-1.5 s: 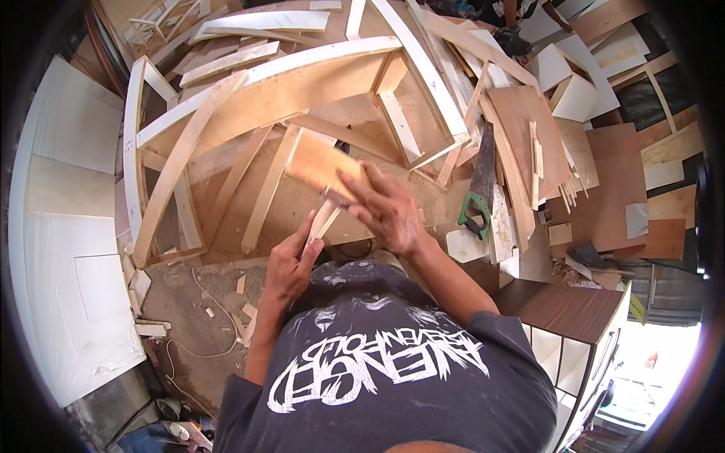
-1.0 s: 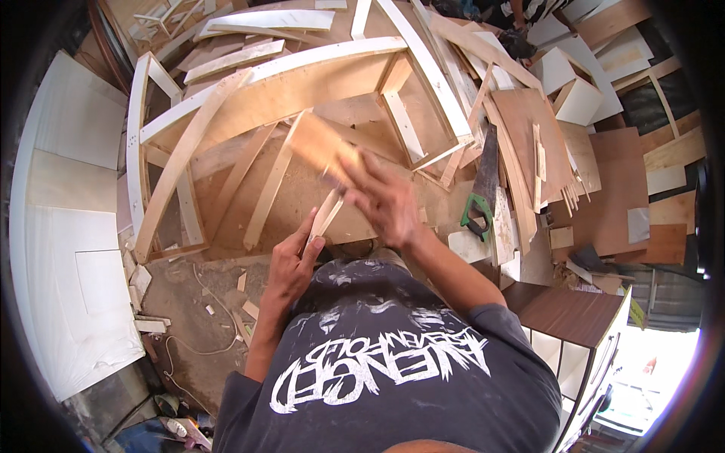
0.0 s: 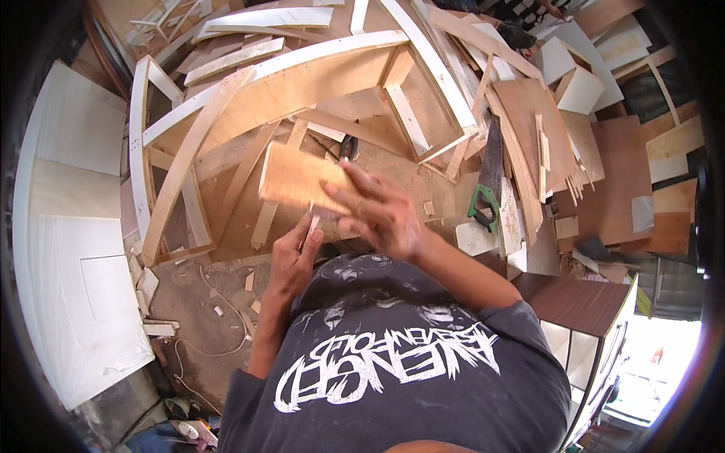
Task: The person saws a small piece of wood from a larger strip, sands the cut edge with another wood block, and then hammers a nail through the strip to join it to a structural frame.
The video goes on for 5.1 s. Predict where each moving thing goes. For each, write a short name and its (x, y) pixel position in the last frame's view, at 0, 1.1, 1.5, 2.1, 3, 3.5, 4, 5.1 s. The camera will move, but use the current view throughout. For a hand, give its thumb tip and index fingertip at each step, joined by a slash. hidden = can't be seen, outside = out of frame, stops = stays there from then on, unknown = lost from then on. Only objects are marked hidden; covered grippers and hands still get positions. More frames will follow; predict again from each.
wooden sanding block with sandpaper: (312, 181) (311, 168) (334, 147) (350, 121) (301, 160) (358, 108) (335, 122) (320, 189)
plywood strip with angled end: (312, 226) (321, 219) (334, 219) (336, 211) (311, 224) (318, 205) (318, 210) (298, 235)
left hand: (321, 231)/(315, 204) (322, 233)/(312, 204) (328, 239)/(318, 209) (325, 238)/(320, 209) (299, 223)/(322, 240) (303, 226)/(320, 238) (304, 225)/(323, 242) (312, 239)/(296, 202)
right hand: (346, 206)/(334, 172) (340, 212)/(330, 171) (349, 203)/(343, 167) (369, 162)/(370, 132) (317, 210)/(316, 174) (362, 160)/(374, 126) (334, 199)/(344, 155) (356, 217)/(351, 173)

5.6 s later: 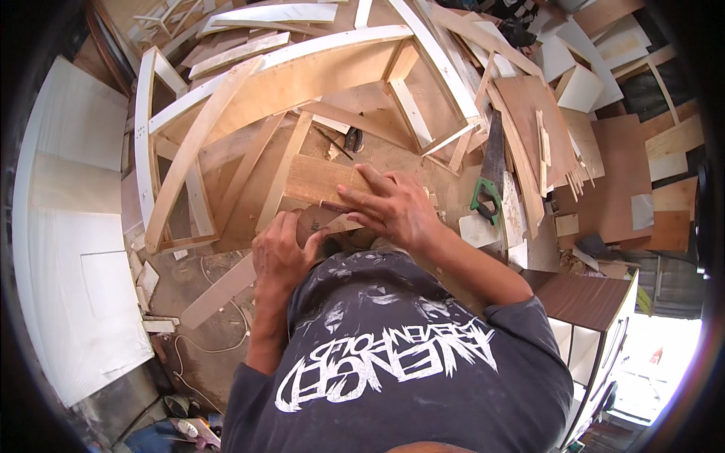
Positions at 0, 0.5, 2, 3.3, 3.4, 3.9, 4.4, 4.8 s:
wooden sanding block with sandpaper: (331, 185) (403, 129) (334, 147) (335, 135) (319, 173) (318, 166) (319, 153) (351, 112)
plywood strip with angled end: (244, 275) (318, 207) (332, 210) (329, 205) (318, 218) (317, 214) (321, 204) (338, 186)
left hand: (324, 230)/(301, 211) (315, 234)/(302, 207) (327, 226)/(321, 203) (324, 222)/(318, 205) (325, 223)/(317, 207) (326, 215)/(320, 201) (331, 205)/(325, 191) (331, 200)/(326, 187)
right hand: (356, 200)/(348, 173) (406, 164)/(408, 137) (350, 201)/(346, 160) (348, 192)/(345, 152) (345, 200)/(338, 161) (347, 189)/(344, 150) (354, 179)/(349, 143) (359, 164)/(359, 127)

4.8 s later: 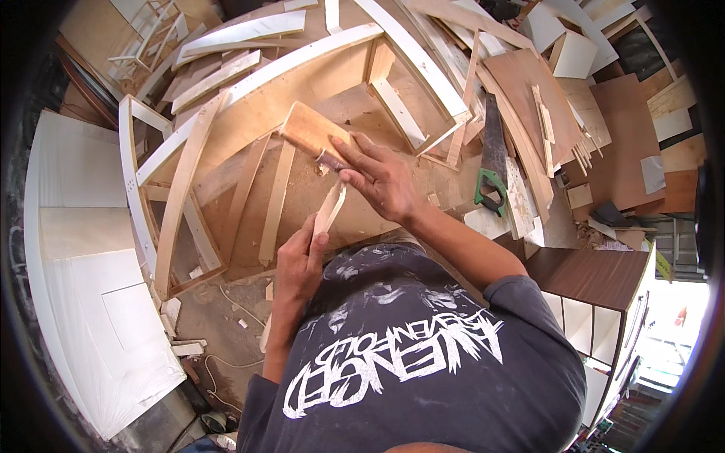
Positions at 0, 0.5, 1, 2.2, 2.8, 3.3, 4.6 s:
wooden sanding block with sandpaper: (322, 138) (317, 145) (399, 112) (319, 208) (324, 183) (334, 168) (358, 189)
plywood strip with angled end: (326, 213) (324, 214) (322, 224) (322, 253) (329, 246) (336, 233) (305, 238)
left hand: (319, 230)/(315, 214) (320, 230)/(314, 214) (328, 245)/(302, 216) (332, 267)/(310, 240) (333, 267)/(316, 246) (338, 255)/(324, 234) (309, 251)/(268, 207)
right hand: (339, 192)/(333, 153) (336, 204)/(325, 164) (406, 149)/(408, 121) (353, 240)/(347, 198) (351, 234)/(340, 194) (359, 231)/(342, 196) (364, 210)/(360, 189)

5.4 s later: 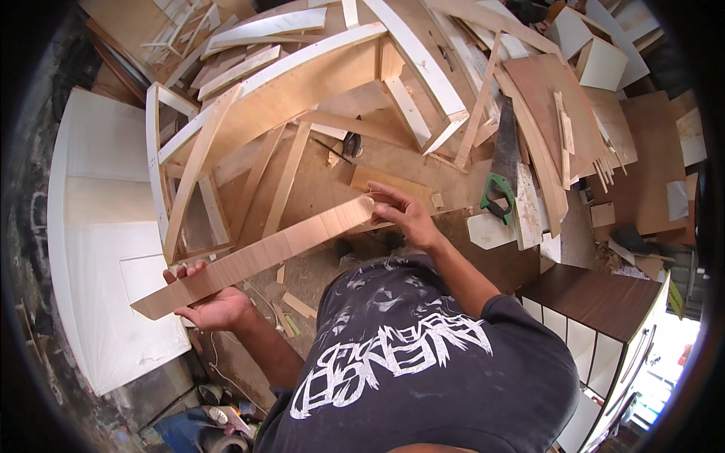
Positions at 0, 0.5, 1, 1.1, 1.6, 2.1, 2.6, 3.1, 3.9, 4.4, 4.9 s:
plywood strip with angled end: (258, 256) (290, 179) (352, 118) (354, 109) (366, 95) (356, 87) (364, 98) (367, 104) (357, 100) stops
left hand: (168, 308)/(166, 268) (191, 189)/(175, 180) (246, 105)/(240, 98) (248, 99)/(245, 92) (260, 86)/(249, 89) (244, 92)/(237, 80) (242, 97)/(242, 86) (234, 99)/(236, 88) (238, 99)/(241, 87) (240, 97)/(243, 85) (239, 100)/(248, 81)
right hand: (383, 203)/(371, 189) (427, 189)/(428, 174) (461, 165)/(479, 139) (468, 150)/(480, 131) (476, 106)/(473, 128) (459, 107)/(470, 101) (449, 127)/(461, 102) (454, 128)/(463, 112) (460, 136)/(468, 117) stops

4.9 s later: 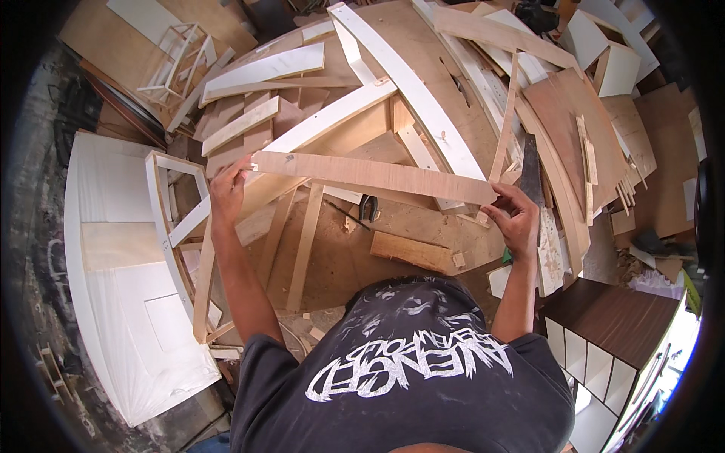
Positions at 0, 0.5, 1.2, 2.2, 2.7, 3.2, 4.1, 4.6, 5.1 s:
small thin wood sliver: hidden hidden hidden hidden hidden (375, 243) (354, 297) (388, 296) (434, 289)
left hand: (242, 175)/(248, 154) (240, 174)/(243, 148) (348, 276)/(352, 269) (361, 272)/(364, 268) (355, 262)/(359, 256) (354, 264)/(357, 256) (354, 302)/(357, 291) (389, 293)/(390, 292) (432, 287)/(432, 282)
right hand: (483, 208)/(491, 184) (481, 205)/(495, 179) (410, 285)/(416, 273) (370, 201)/(371, 198) (374, 217)/(373, 215) (374, 241)/(378, 234) (361, 304)/(362, 296) (398, 303)/(399, 295) (447, 297)/(449, 286)

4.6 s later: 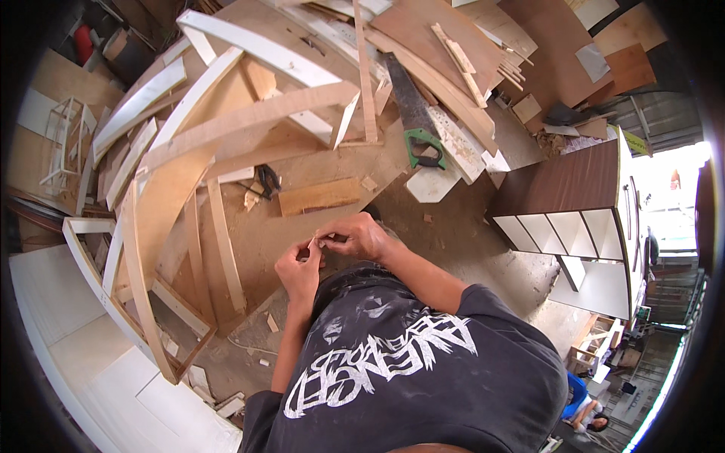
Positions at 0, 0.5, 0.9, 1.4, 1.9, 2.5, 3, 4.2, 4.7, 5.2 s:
small thin wood sliver: (314, 241) (354, 214) (365, 240) (377, 287) (389, 312) (421, 303) (443, 293) (423, 197) (407, 166) hidden
left hand: (314, 239)/(316, 240) (353, 214)/(350, 212) (363, 245)/(361, 242) (378, 288)/(375, 285) (391, 313)/(389, 307) (420, 304)/(419, 298) (446, 295)/(442, 289) (328, 207)/(325, 202) (400, 170)/(399, 166) (414, 145)/(414, 147)
right hand: (324, 241)/(322, 232) (370, 214)/(367, 203) (375, 237)/(374, 221) (385, 282)/(385, 269) (396, 305)/(398, 293) (427, 295)/(431, 282) (450, 280)/(457, 266) (424, 194)/(431, 191) (413, 159)/(420, 160) (428, 133)/(432, 131)

